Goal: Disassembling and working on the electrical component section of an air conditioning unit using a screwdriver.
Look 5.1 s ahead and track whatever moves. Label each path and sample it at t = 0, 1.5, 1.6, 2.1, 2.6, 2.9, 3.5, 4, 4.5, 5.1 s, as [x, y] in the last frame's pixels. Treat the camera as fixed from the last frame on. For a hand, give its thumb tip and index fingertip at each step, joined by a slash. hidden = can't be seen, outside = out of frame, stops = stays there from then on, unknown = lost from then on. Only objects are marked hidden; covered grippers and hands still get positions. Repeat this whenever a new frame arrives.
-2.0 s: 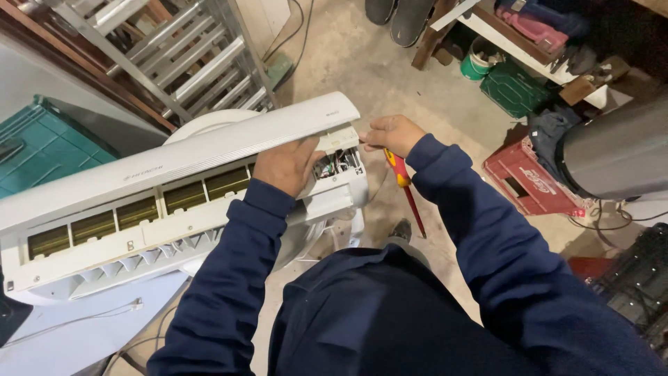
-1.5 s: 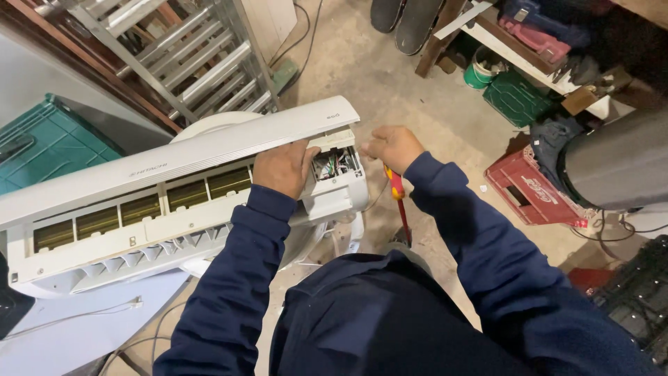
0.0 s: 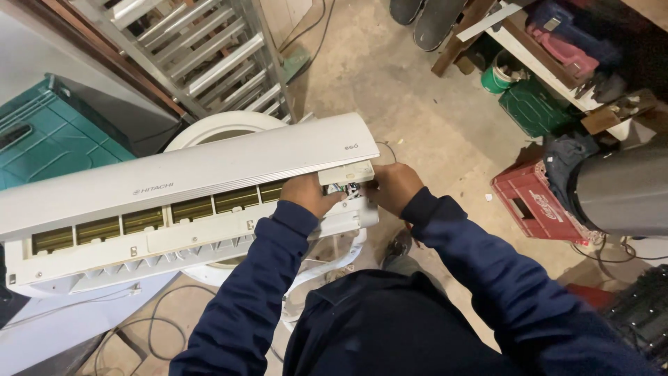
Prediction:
red and yellow screwdriver: hidden [415, 242] [405, 232] [402, 226] hidden hidden hidden hidden [411, 227] [398, 228]
white plastic electrical box cover: [347, 173] [328, 183] [324, 184] [336, 193] [341, 185] [341, 186] [342, 185] [342, 183] [344, 183] [335, 184]
left hand: [343, 197]/[327, 175] [349, 209]/[334, 214] [347, 198]/[341, 214] [376, 204]/[378, 240] [343, 205]/[326, 174] [341, 206]/[325, 173] [339, 205]/[324, 181] [341, 226]/[322, 177] [332, 217]/[325, 177] [297, 167]/[295, 159]
right hand: [366, 190]/[365, 183] [358, 186]/[373, 171] [361, 187]/[376, 172] [366, 180]/[377, 171] [360, 197]/[369, 176] [370, 196]/[361, 164] [369, 198]/[379, 189] [369, 192]/[375, 186] [365, 183]/[375, 191] [359, 183]/[377, 173]

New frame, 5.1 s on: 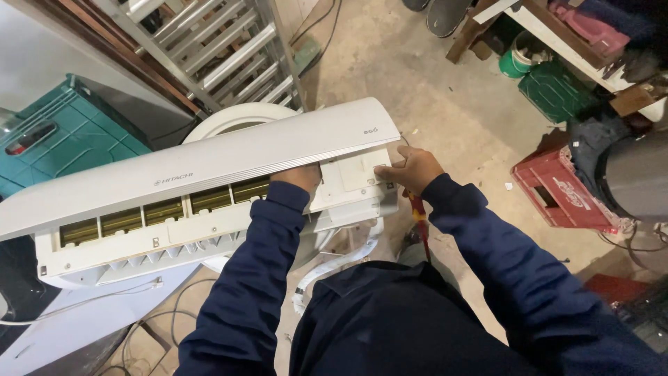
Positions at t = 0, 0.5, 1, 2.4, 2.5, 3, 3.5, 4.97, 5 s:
red and yellow screwdriver: [420, 217] [416, 217] hidden hidden [380, 207] [365, 194] [368, 189] [354, 186] [354, 186]
white plastic electrical box cover: [353, 173] [350, 166] [348, 161] [350, 175] stops
white Hitachi front panel: [204, 165] [206, 152] [199, 152] [192, 151] stops
white air conditioner unit: [214, 221] [218, 213] [216, 209] [199, 211] stops
left hand: [314, 157]/[312, 150] [292, 147]/[300, 124] [297, 150]/[302, 131] [313, 139]/[306, 132] [316, 138]/[309, 129] [313, 136]/[303, 127] [319, 138]/[308, 125] [310, 137]/[302, 119] [309, 138]/[300, 117]
right hand: [378, 171]/[396, 161] [377, 173]/[397, 172] [375, 167]/[381, 158] [325, 149]/[336, 142] [323, 140]/[330, 126] [319, 143]/[322, 130] [324, 146]/[328, 134] [316, 129]/[325, 125] [316, 128]/[325, 125]

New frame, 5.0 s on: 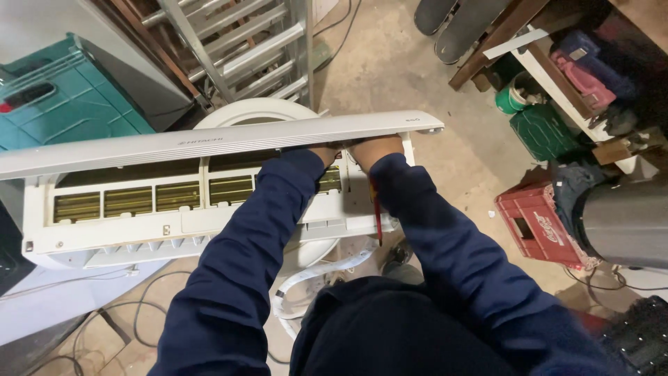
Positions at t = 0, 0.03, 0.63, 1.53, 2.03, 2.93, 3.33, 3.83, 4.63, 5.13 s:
red and yellow screwdriver: [375, 198] [374, 199] [442, 253] [485, 285] [481, 290] [489, 222] [477, 201] [451, 191] [430, 193] [425, 188]
white plastic electrical box cover: [360, 188] [360, 188] [360, 188] [360, 188] [360, 188] [373, 186] [375, 186] [380, 185] [381, 182] [383, 179]
white Hitachi front panel: [224, 140] [223, 138] [232, 156] stops
white air conditioner unit: [212, 207] [213, 207] [232, 216] stops
left hand: [338, 144]/[333, 125] [338, 145]/[332, 122] [351, 279]/[360, 267] [383, 231]/[400, 228] [386, 228]/[403, 229] [391, 224]/[388, 194] [372, 210]/[381, 194] [369, 210]/[381, 194] [365, 214]/[382, 195] [370, 214]/[381, 194]
right hand: [347, 137]/[355, 134] [347, 136]/[354, 134] [449, 216]/[445, 201] [497, 309]/[565, 289] [485, 317]/[542, 305] [509, 230]/[522, 221] [486, 205]/[504, 192] [453, 197]/[474, 190] [429, 209]/[442, 187] [421, 209]/[437, 174]

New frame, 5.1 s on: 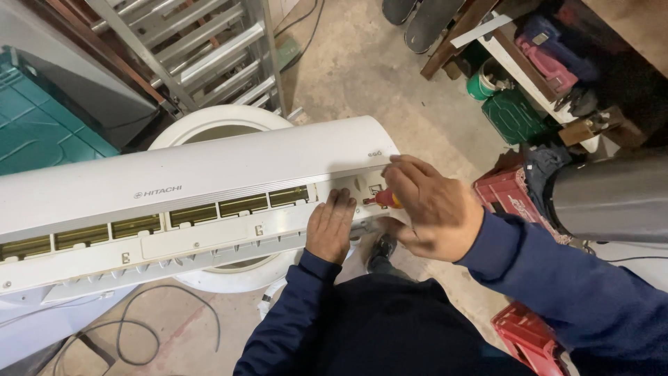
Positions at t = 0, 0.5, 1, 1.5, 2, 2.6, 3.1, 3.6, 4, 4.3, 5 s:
red and yellow screwdriver: [385, 198] [380, 201] [386, 195] [382, 202] [385, 211] [386, 200] [383, 220] [388, 200] [388, 206] [389, 210] [387, 193]
left hand: [342, 220]/[351, 200] [342, 232]/[337, 217] [339, 265]/[338, 251] [339, 265]/[340, 245] [330, 228]/[345, 206] [332, 225]/[345, 206] [329, 223]/[343, 205] [331, 224]/[344, 206] [330, 224]/[345, 205] [325, 229]/[335, 203] [324, 224]/[336, 199]
right hand: [383, 219]/[395, 184] [386, 208]/[393, 192] [379, 202]/[395, 189] [375, 212]/[385, 190] [385, 211]/[391, 198] [373, 202]/[393, 191] [377, 235]/[391, 210] [380, 205]/[393, 190] [383, 211]/[394, 194] [382, 218]/[397, 196] [372, 191]/[393, 186]

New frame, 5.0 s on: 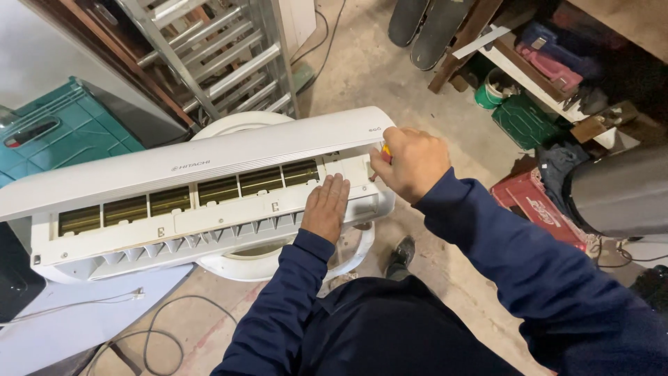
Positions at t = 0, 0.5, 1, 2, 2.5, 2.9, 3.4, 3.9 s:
red and yellow screwdriver: [385, 155] [390, 150] [445, 170] [339, 149] [340, 149] [344, 155] [352, 154] [361, 165]
white Hitachi front panel: [209, 158] [209, 158] [204, 140] [207, 159] [208, 157] [207, 160] [212, 157] [213, 163]
left hand: [335, 205]/[344, 179] [343, 206]/[341, 182] [262, 140]/[249, 98] [300, 164]/[299, 158] [320, 165]/[318, 150] [307, 155]/[309, 140] [304, 145]/[307, 135] [310, 156]/[311, 144]
right hand: [372, 154]/[391, 148] [379, 153]/[394, 133] [428, 153]/[430, 141] [330, 153]/[330, 136] [330, 152]/[328, 132] [337, 156]/[337, 141] [344, 156]/[343, 142] [353, 168]/[356, 158]

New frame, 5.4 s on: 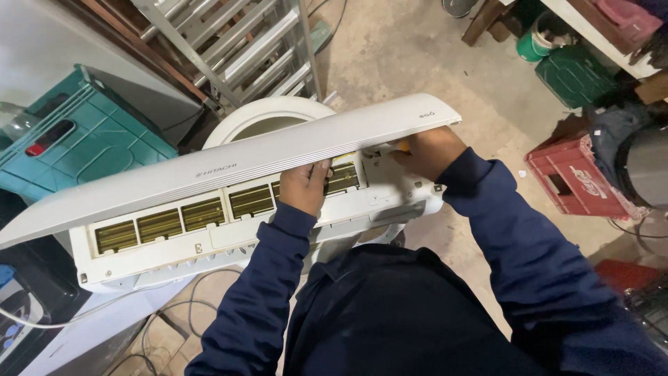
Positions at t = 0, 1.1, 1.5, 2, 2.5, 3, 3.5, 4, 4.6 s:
red and yellow screwdriver: [403, 146] [404, 136] [402, 135] [387, 150] [392, 164] [389, 146] [390, 151] [390, 151] [394, 154]
white air conditioner unit: [248, 217] [254, 217] [263, 221] [265, 220] [259, 227] [248, 224] [242, 222] [241, 224] [249, 222]
thin yellow wire: [339, 160] [336, 151] [321, 147] [327, 159] [309, 187] [291, 167] hidden hidden hidden
left hand: [326, 163]/[327, 163] [297, 170]/[304, 155] [298, 163]/[305, 156] [308, 182]/[312, 171] [303, 182]/[297, 169] [284, 205]/[281, 193] [231, 281]/[227, 267] unknown
right hand: [397, 156]/[390, 132] [389, 147]/[390, 137] [388, 149]/[387, 134] [378, 162]/[376, 141] [381, 170]/[381, 148] [371, 151]/[369, 127] [372, 153]/[368, 125] [369, 156]/[370, 128] [374, 161]/[372, 131]

